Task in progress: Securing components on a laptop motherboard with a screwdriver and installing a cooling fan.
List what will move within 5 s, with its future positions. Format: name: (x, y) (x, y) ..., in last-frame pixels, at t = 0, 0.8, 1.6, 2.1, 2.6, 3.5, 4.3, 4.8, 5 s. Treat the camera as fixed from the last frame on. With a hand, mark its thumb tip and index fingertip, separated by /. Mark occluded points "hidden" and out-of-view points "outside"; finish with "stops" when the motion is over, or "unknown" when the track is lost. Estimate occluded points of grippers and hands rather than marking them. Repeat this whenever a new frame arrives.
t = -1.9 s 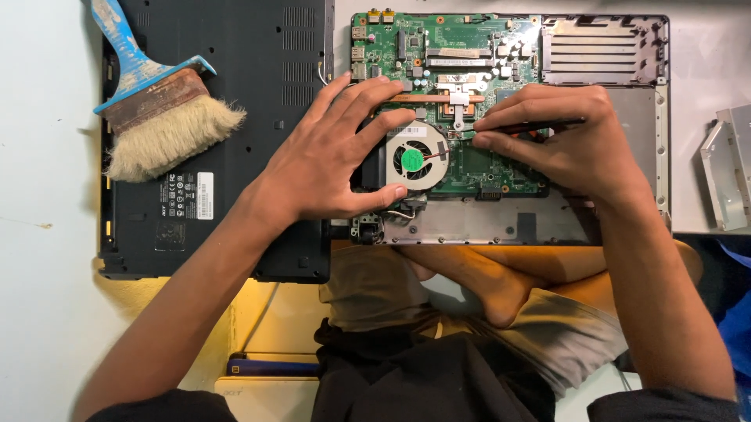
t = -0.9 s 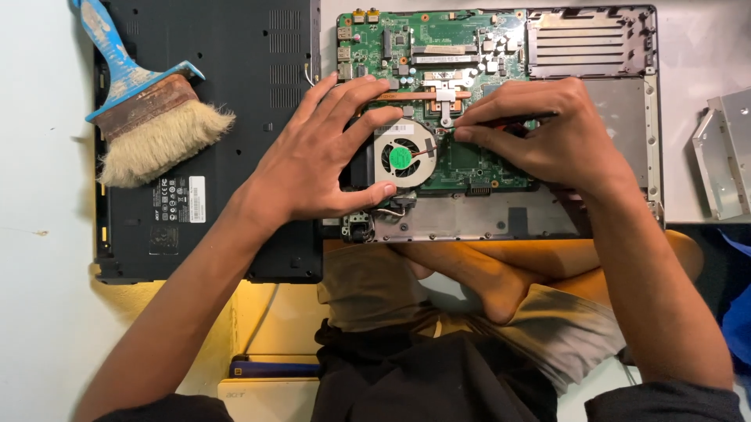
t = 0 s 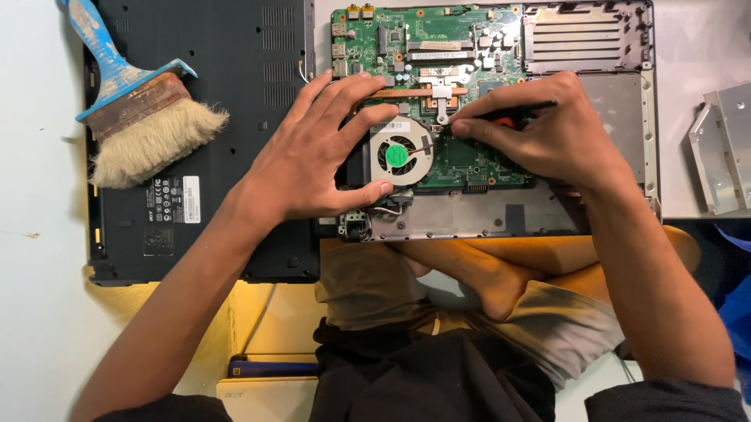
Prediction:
black tweezers: (507, 113) (507, 118) (506, 121) (507, 113) (499, 121) (499, 122) (496, 124) (521, 116) (530, 108)
right hand: (454, 131)/(454, 120) (455, 136)/(455, 125) (457, 140)/(455, 126) (459, 128)/(457, 116) (450, 142)/(452, 123) (452, 138)/(453, 130) (453, 137)/(453, 130) (463, 128)/(466, 114) (486, 106)/(496, 98)

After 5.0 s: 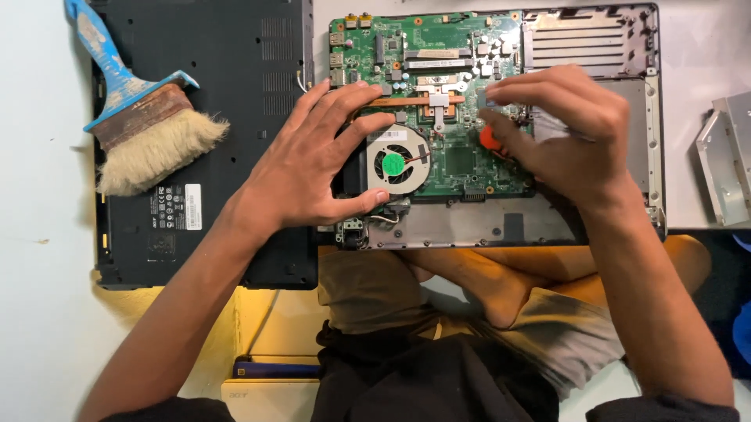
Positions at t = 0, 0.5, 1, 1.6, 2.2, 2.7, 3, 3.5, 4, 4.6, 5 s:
black tweezers: (528, 116) (550, 101) (569, 88) stops
orange and black screwdriver: (502, 148) (502, 148) (502, 148) (510, 137) (529, 118) (534, 142) (541, 149) (551, 156) (540, 154) (655, 134) (612, 74)
left hand: (388, 192)/(396, 119) (387, 191)/(396, 120) (387, 191)/(394, 121) (389, 203)/(386, 121) (398, 218)/(393, 116) (411, 199)/(397, 121) (423, 199)/(399, 116) (424, 201)/(398, 120) (419, 197)/(400, 122) (419, 198)/(398, 120) (423, 195)/(416, 105)
right hand: (481, 112)/(490, 106) (621, 25)/(634, 54) (520, 153)/(551, 121) (526, 142)/(550, 100) (516, 120)/(558, 86) (510, 142)/(540, 112) (509, 145)/(531, 117) (510, 147)/(531, 116) (506, 147)/(526, 115) (573, 107)/(630, 95) (547, 63)/(625, 23)

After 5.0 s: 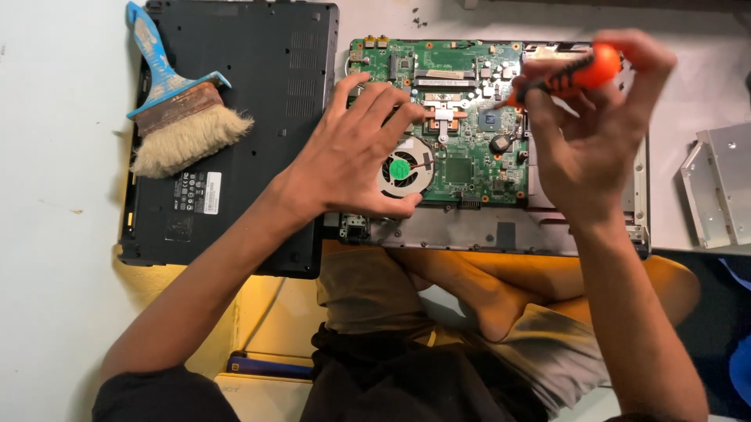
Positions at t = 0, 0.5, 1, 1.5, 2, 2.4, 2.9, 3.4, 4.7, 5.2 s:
orange and black screwdriver: (561, 80) (525, 46) (526, 58) (544, 63) (536, 61) (519, 65) (493, 59) (487, 42) (572, 39) (563, 56)
left hand: (423, 199)/(421, 116) (436, 171)/(437, 105) (454, 108)/(440, 97) (417, 16)/(408, 22) (440, 123)/(442, 89) (444, 126)/(456, 105) (429, 115)/(456, 106) (439, 112)/(454, 104) (447, 166)/(452, 108) (456, 131)/(445, 99)
right hand: (537, 84)/(598, 52) (508, 59)/(555, 23) (510, 67)/(565, 28) (524, 71)/(571, 39) (513, 74)/(564, 34) (506, 76)/(547, 37) (463, 37)/(531, 41) (472, 58)/(499, 30) (566, 25)/(586, 12) (556, 36)/(576, 32)

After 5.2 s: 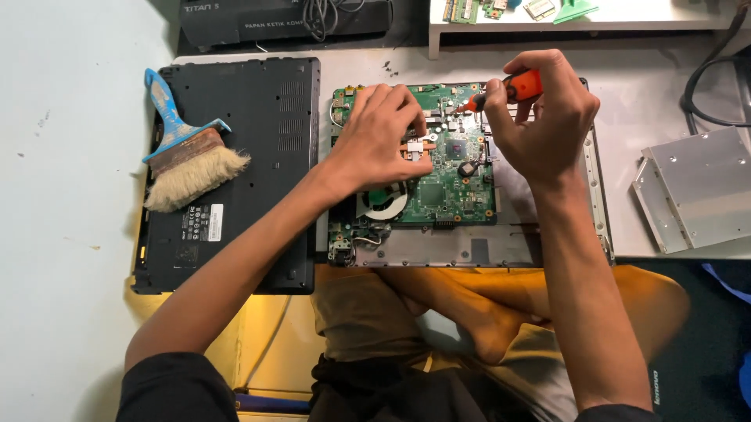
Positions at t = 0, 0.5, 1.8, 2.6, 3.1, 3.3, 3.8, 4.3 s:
orange and black screwdriver: (505, 93) (501, 93) (524, 247) (426, 212) (431, 194) (437, 187) (407, 200) (401, 192)
cooling fan with copper heatsink: (381, 195) (383, 194) (342, 192) (364, 217) (375, 207) (373, 207) (365, 204) (364, 202)
left hand: (430, 160)/(418, 133) (435, 168)/(426, 125) (374, 213)/(330, 159) (382, 245)/(363, 182) (342, 184)/(345, 168) (342, 191)/(342, 163) (341, 184)/(344, 168) (337, 179)/(342, 160)
right hand: (497, 77)/(512, 73) (494, 80)/(508, 73) (522, 241)/(531, 220) (402, 225)/(401, 190) (402, 205)/(406, 182) (414, 192)/(410, 181) (370, 195)/(370, 168) (369, 210)/(373, 186)

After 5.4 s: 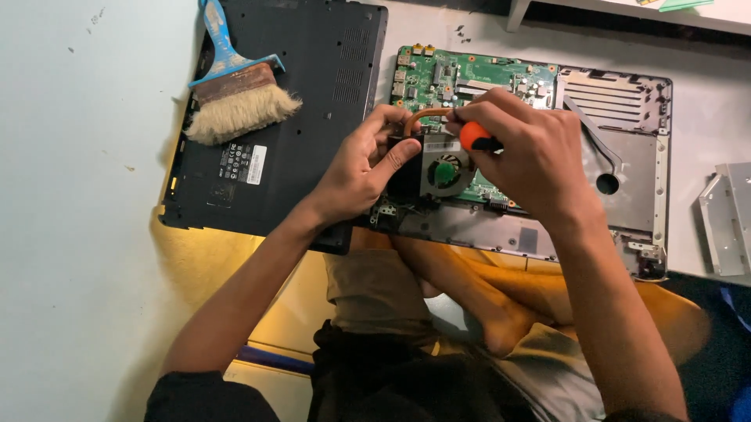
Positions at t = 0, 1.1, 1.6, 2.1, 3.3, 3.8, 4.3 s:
orange and black screwdriver: (476, 138) (483, 126) (513, 131) (528, 153) (523, 259) (602, 274) (624, 370)
cooling fan with copper heatsink: (446, 168) (441, 165) (446, 172) (437, 163) (435, 143) (507, 260) (573, 355)
black and white laptop cable: hidden (509, 60) (472, 94) (514, 92) (523, 214) (533, 157) (533, 157)
left hand: (417, 144)/(419, 129) (413, 133)/(412, 128) (475, 157)/(463, 139) (454, 143)/(453, 133) (444, 112)/(441, 109) (533, 238)/(528, 210) (586, 315)/(572, 309)
right hand: (464, 135)/(460, 116) (475, 125)/(496, 108) (466, 131)/(473, 117) (476, 143)/(488, 142) (465, 261)/(456, 254) (565, 271)/(541, 261) (588, 353)/(587, 351)

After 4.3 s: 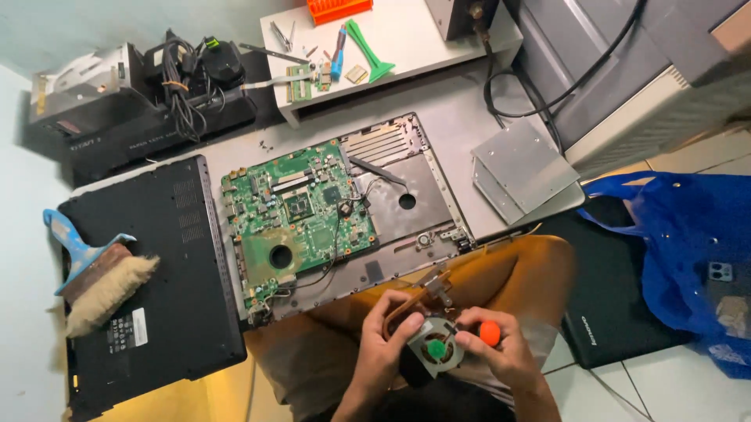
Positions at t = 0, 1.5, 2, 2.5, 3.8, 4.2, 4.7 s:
orange and black screwdriver: (489, 334) (458, 73) (458, 67) (411, 115) (416, 142) (416, 141) (409, 143)
cooling fan with copper heatsink: (437, 347) (415, 39) (413, 38) (413, 38) hidden hidden hidden
left hand: (420, 314)/(417, 312) (396, 71)/(374, 48) (370, 98)/(341, 31) (280, 298)/(277, 297) (278, 176)/(273, 172) (266, 171)/(272, 172) (278, 174)/(272, 156)
right hand: (459, 335)/(462, 333) (439, 46)/(445, 47) (425, 65)/(447, 32) (395, 109)/(396, 84) (400, 138)/(406, 135) (400, 142)/(405, 136) (396, 144)/(402, 139)

